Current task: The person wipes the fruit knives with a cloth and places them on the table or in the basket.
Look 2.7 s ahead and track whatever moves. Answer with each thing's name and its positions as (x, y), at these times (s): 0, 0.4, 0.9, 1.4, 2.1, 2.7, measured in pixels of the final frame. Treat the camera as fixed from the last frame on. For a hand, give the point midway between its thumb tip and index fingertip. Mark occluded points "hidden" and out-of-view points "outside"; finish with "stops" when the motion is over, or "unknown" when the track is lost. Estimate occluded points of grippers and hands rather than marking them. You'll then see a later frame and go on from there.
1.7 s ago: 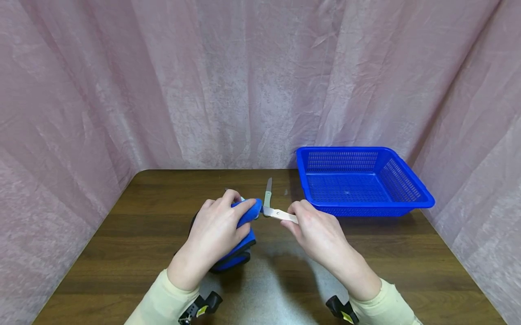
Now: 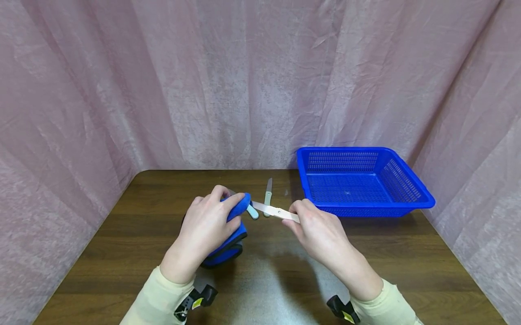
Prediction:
blue cloth with black trim: (234, 235) (233, 234) (233, 234) (239, 236) (247, 237) (250, 238)
cream-handled fruit knife: (278, 212) (280, 208) (285, 201) (299, 195) (313, 188) (320, 177)
left hand: (238, 205) (237, 203) (237, 202) (245, 205) (252, 207) (256, 207)
right hand: (284, 219) (288, 215) (294, 207) (306, 201) (318, 195) (323, 186)

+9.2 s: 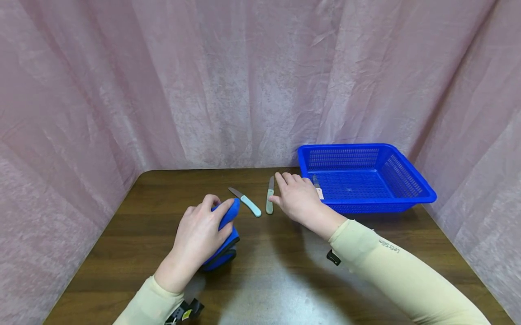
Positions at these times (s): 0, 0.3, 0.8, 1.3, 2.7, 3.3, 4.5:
right hand: (271, 185) (265, 192) (266, 202) (269, 203) (269, 203) (273, 202) (276, 201)

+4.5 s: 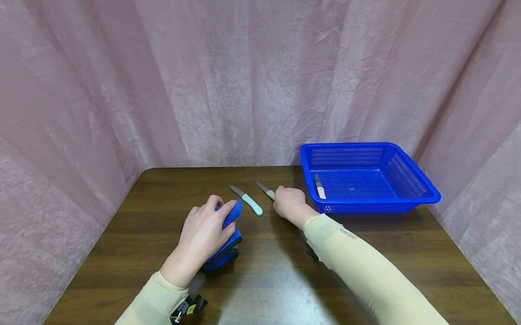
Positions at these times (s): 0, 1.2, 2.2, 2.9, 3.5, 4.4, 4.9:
blue cloth with black trim: (230, 239) (238, 238) (250, 233) (255, 237) (257, 241) (252, 239) (247, 236)
green-handled fruit knife: (271, 194) (276, 202) (282, 205) (280, 212) stops
left hand: (232, 210) (241, 208) (254, 203) (261, 209) (265, 214) (258, 211) (253, 208)
right hand: (278, 199) (286, 211) (295, 216) (292, 220) stops

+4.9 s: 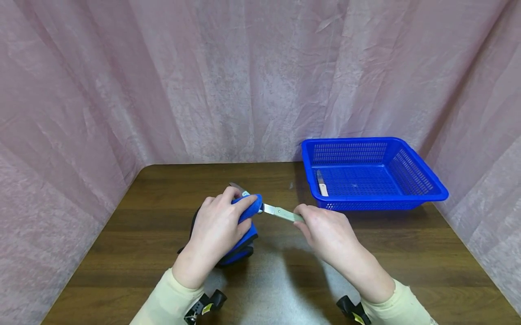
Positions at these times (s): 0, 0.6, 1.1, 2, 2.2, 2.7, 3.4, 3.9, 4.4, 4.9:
blue cloth with black trim: (245, 236) (240, 233) (236, 231) (254, 241) (256, 243) (256, 243) (249, 239) (246, 236) (242, 234) (239, 232)
left hand: (251, 206) (245, 202) (240, 201) (260, 212) (263, 214) (264, 215) (254, 210) (250, 206) (247, 205) (242, 202)

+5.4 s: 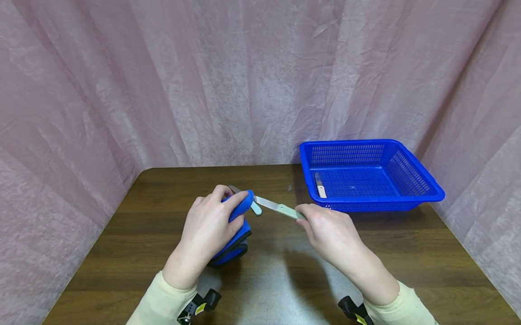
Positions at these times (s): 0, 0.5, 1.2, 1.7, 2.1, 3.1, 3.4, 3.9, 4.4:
blue cloth with black trim: (238, 233) (239, 232) (240, 232) (240, 232) (240, 232) (253, 242) (258, 246) (259, 248) (255, 244)
left hand: (242, 202) (244, 202) (245, 202) (245, 202) (245, 202) (260, 213) (266, 218) (267, 219) (262, 215)

